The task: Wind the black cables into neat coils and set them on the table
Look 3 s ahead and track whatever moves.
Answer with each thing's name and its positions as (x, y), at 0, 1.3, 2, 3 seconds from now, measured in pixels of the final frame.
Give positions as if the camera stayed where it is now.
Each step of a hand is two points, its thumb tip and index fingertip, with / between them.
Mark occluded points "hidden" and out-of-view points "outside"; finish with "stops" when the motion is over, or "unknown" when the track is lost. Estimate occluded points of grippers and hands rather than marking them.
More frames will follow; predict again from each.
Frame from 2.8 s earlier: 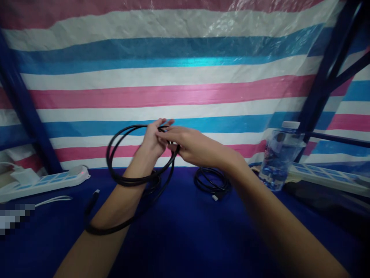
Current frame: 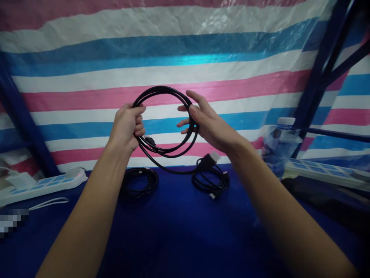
black cable: (165, 125) (162, 118) (187, 136) (212, 174)
left hand: (148, 110)/(137, 111) (148, 124)/(145, 121) (176, 124)/(171, 116) (179, 162)/(176, 164)
right hand: (190, 104)/(186, 90) (194, 103)/(197, 93) (198, 122)/(211, 124) (220, 152)/(218, 150)

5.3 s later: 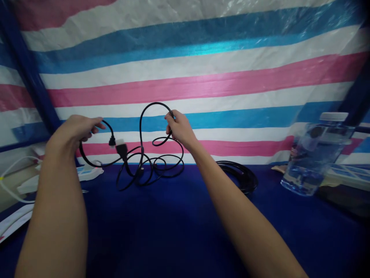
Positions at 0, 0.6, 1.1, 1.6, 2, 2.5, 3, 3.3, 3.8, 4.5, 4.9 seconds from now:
black cable: (161, 139) (168, 131) (162, 118) (171, 115) (168, 135) (171, 117) (161, 145) (165, 164) (165, 158) (166, 146) (95, 89)
black cable: (119, 158) (142, 166) (138, 170) (129, 163) (123, 166) (127, 188) stops
left hand: (98, 117)/(101, 122) (143, 140)/(138, 148) (156, 164)/(160, 157) (125, 142)/(130, 133) (127, 140)/(132, 134) (151, 149)/(152, 140) (145, 148)/(147, 144) (146, 139)/(145, 140) (160, 159)/(157, 160) (163, 124)/(162, 119) (85, 91)/(70, 83)
right hand: (167, 117)/(165, 121) (170, 108)/(171, 109) (167, 101)/(162, 102) (183, 107)/(179, 108) (168, 125)/(168, 126) (171, 97)/(173, 99) (177, 119)/(172, 114) (178, 147)/(171, 143) unknown

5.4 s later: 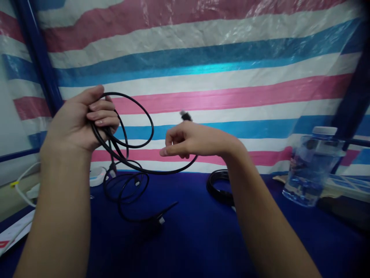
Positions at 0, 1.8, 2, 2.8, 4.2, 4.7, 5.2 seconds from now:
black cable: (123, 130) (89, 125) (128, 129) (265, 86) (228, 184) (233, 183) (228, 183)
right hand: (162, 152)/(176, 154) (162, 132)/(151, 131) (172, 118)/(161, 119) (333, 36)/outside (240, 175)/(234, 174) (234, 153)/(228, 152) (234, 168)/(232, 169)

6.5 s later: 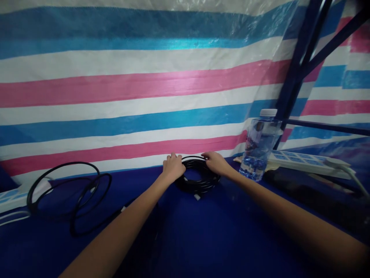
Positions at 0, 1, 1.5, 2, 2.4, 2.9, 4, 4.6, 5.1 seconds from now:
black cable: (197, 171) (187, 177) stops
black cable: (72, 196) (72, 196) (87, 197) (109, 175) (142, 197) (140, 142) (144, 110) (145, 113) (153, 126)
left hand: (182, 165)/(182, 159) (166, 177)/(164, 183) (72, 173)/(65, 168) (73, 176)/(84, 178) (130, 188)/(133, 179) (122, 129)/(124, 128) (107, 83)/(104, 95) (110, 84)/(117, 101) (130, 113)/(141, 123)
right hand: (209, 161)/(201, 156) (204, 140)/(200, 140) (108, 219)/(108, 218) (114, 155)/(117, 151) (133, 192)/(138, 170) (134, 123)/(127, 121) (157, 107)/(150, 99) (127, 98)/(132, 97) (150, 109)/(143, 105)

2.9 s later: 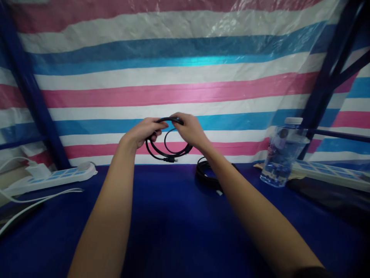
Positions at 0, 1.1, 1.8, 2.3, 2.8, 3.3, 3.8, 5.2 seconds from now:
black cable: (169, 140) (177, 114) (179, 117) (182, 128) (184, 138) (187, 126) (179, 143) (188, 143)
left hand: (166, 126)/(167, 125) (168, 92)/(169, 101) (172, 93)/(176, 105) (173, 114)/(180, 122) (186, 123)/(183, 130) (175, 98)/(180, 123) (188, 119)/(184, 135) (182, 136)/(178, 133)
right hand: (175, 122)/(168, 121) (194, 111)/(189, 104) (183, 104)/(184, 103) (189, 112)/(183, 109) unknown

